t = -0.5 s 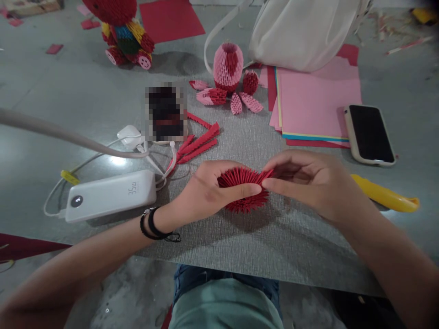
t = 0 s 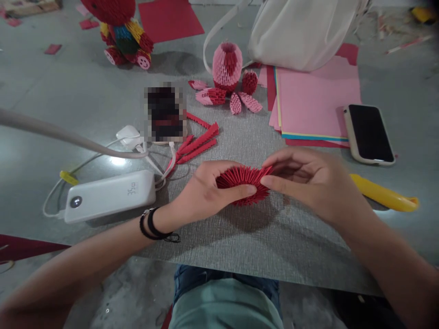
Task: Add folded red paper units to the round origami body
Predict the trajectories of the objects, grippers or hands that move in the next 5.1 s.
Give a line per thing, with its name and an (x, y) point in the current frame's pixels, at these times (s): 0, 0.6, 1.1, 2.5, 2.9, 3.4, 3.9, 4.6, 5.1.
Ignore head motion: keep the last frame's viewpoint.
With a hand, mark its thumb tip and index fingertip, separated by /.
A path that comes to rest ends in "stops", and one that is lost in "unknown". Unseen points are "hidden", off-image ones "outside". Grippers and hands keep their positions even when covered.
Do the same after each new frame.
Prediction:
round red origami body: (242, 186) (242, 189) (250, 183) (244, 180) (242, 181) (240, 183) (251, 210) (240, 185) (241, 188)
short stack of red paper units: (264, 172) (261, 176) (279, 164) (267, 173) (261, 177) hidden hidden hidden hidden
long strip of red paper units: (202, 140) (202, 140) (202, 140) (202, 140) (202, 140) (202, 140) (197, 144) (283, 123) (326, 153)
left hand: (260, 192)/(254, 185) (261, 193)/(258, 187) (260, 176)/(259, 171) (256, 178)/(251, 171) (260, 180)/(252, 174) (261, 189)/(250, 177) (273, 225)/(266, 204) (260, 191)/(254, 171) (257, 193)/(246, 169)
right hand: (258, 183)/(264, 173) (257, 179)/(258, 176) (277, 164)/(281, 156) (262, 173)/(264, 179) (261, 178)/(262, 185) (260, 181)/(264, 184) (218, 132)/(203, 135) (268, 151)/(267, 158) (278, 177)/(278, 169)

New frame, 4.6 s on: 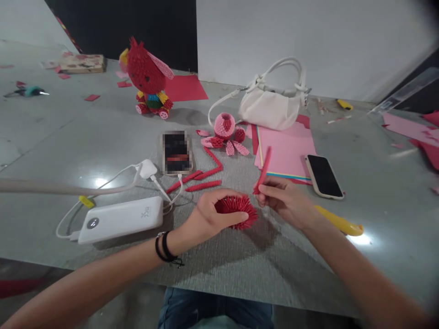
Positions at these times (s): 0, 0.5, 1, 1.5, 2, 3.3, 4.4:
round red origami body: (237, 211) (238, 214) (241, 217) stops
long strip of red paper units: (263, 170) (287, 191) (272, 195) (268, 196) stops
left hand: (251, 216)/(247, 201) (250, 218)/(241, 199) (250, 226)/(242, 200) stops
right hand: (256, 186)/(256, 191) (263, 205)/(263, 199) (261, 207)/(259, 197) (259, 205)/(259, 198) (257, 208)/(257, 202) stops

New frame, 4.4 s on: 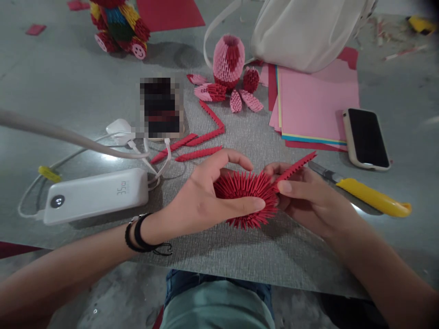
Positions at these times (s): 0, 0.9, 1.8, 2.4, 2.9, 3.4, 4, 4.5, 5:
round red origami body: (246, 198) (241, 194) (243, 191) (242, 189) (239, 189) (238, 187) (240, 187) stops
long strip of red paper units: (294, 169) (297, 167) (306, 160) (304, 158) (306, 167) (303, 162) (289, 166) (289, 165) (293, 164)
left hand: (262, 209)/(250, 173) (261, 201)/(252, 172) (259, 199)/(250, 171) (257, 197)/(252, 180) (258, 192)/(253, 179) (258, 186)/(251, 169) (259, 182)/(251, 168) (259, 183)/(252, 168) (248, 189)/(253, 164)
right hand: (271, 186)/(269, 178) (260, 188)/(268, 180) (256, 189)/(266, 178) (263, 184)/(268, 173) (257, 189)/(265, 181) (267, 179)/(277, 167) (268, 177)/(271, 170) (267, 177)/(271, 169) (269, 174)/(275, 169)

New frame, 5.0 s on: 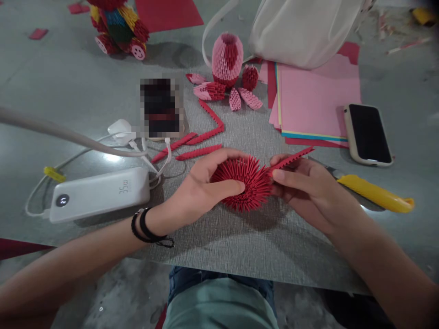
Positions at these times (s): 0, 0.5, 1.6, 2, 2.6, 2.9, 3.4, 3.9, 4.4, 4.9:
round red origami body: (242, 184) (242, 182) (242, 186) (242, 188) (243, 184) (243, 183) (242, 181) (243, 176) (246, 191) (254, 199)
long strip of red paper units: (291, 160) (300, 146) (255, 163) (255, 163) (255, 163) (255, 163) (255, 163) (271, 157) (287, 151) (318, 169)
single folded red paper unit: hidden hidden (273, 176) (270, 178) (267, 179) (267, 176) (264, 179) hidden hidden hidden
left hand: (247, 186)/(252, 162) (252, 186)/(252, 161) (259, 190)/(253, 164) (259, 190)/(253, 165) (263, 193)/(256, 163) (261, 191)/(254, 165) (255, 188)/(253, 168) (256, 186)/(245, 162) (260, 200)/(259, 184) (266, 211)/(265, 193)
right hand: (268, 170)/(273, 166) (267, 176)/(274, 159) (271, 172)/(271, 175) (267, 174)/(268, 180) (260, 177)/(268, 187) (261, 175)/(270, 186) (261, 176)/(270, 190) (268, 191)/(269, 193) (278, 161)/(284, 167) (268, 200)/(270, 186)

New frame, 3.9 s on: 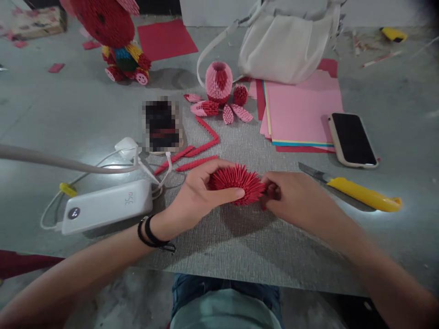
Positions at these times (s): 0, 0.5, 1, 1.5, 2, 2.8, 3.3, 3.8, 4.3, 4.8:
round red origami body: (237, 184) (240, 197) (246, 205) (246, 209) (239, 201) (237, 200) (238, 203) (237, 200) (238, 203) (239, 204)
long strip of red paper units: (261, 166) (275, 160) (300, 175) (296, 171) (286, 164) (275, 169) (271, 172) stops
left hand: (248, 193)/(238, 171) (253, 205)/(251, 190) (257, 215)/(256, 199) (258, 216)/(256, 200) (255, 209)/(249, 188) (256, 207)/(252, 185) (256, 205)/(251, 184) (254, 202)/(248, 182) (253, 206)/(250, 183) (254, 201)/(249, 182)
right hand: (263, 197)/(265, 198) (267, 169)/(273, 174) (260, 205)/(259, 192) (260, 205)/(260, 200) (266, 183)/(266, 183) (258, 188)/(260, 189) (261, 190)/(259, 193) (259, 189)/(262, 194) stops

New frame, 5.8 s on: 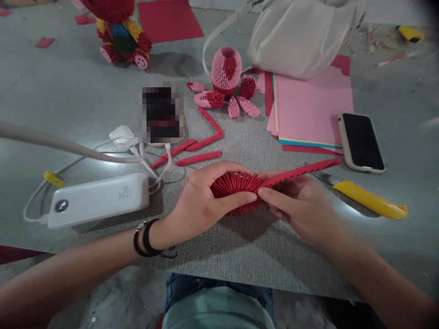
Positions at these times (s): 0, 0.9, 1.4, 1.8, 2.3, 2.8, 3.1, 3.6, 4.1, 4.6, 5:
long strip of red paper units: (300, 173) (301, 168) (299, 163) (298, 171) (296, 170) (316, 165) (247, 162) stops
single folded red paper unit: hidden hidden hidden hidden hidden hidden hidden (272, 177) (272, 180) (271, 180) (263, 183)
left hand: (256, 194)/(250, 177) (254, 192)/(251, 179) (253, 193)/(249, 178) (257, 197)/(251, 180) (257, 196)/(251, 183) (255, 189)/(245, 175) (252, 184)/(242, 171) (254, 192)/(245, 179) (254, 186)/(241, 168) (255, 187)/(243, 171) (253, 186)/(242, 171)
right hand: (254, 190)/(252, 186) (255, 189)/(256, 185) (258, 190)/(260, 186) (255, 191)/(258, 189) (255, 190)/(256, 190) (266, 173)/(267, 179) (263, 185)/(282, 201) (267, 177)/(266, 180) (271, 173)/(266, 181) (267, 174)/(265, 181) (257, 183)/(261, 186)

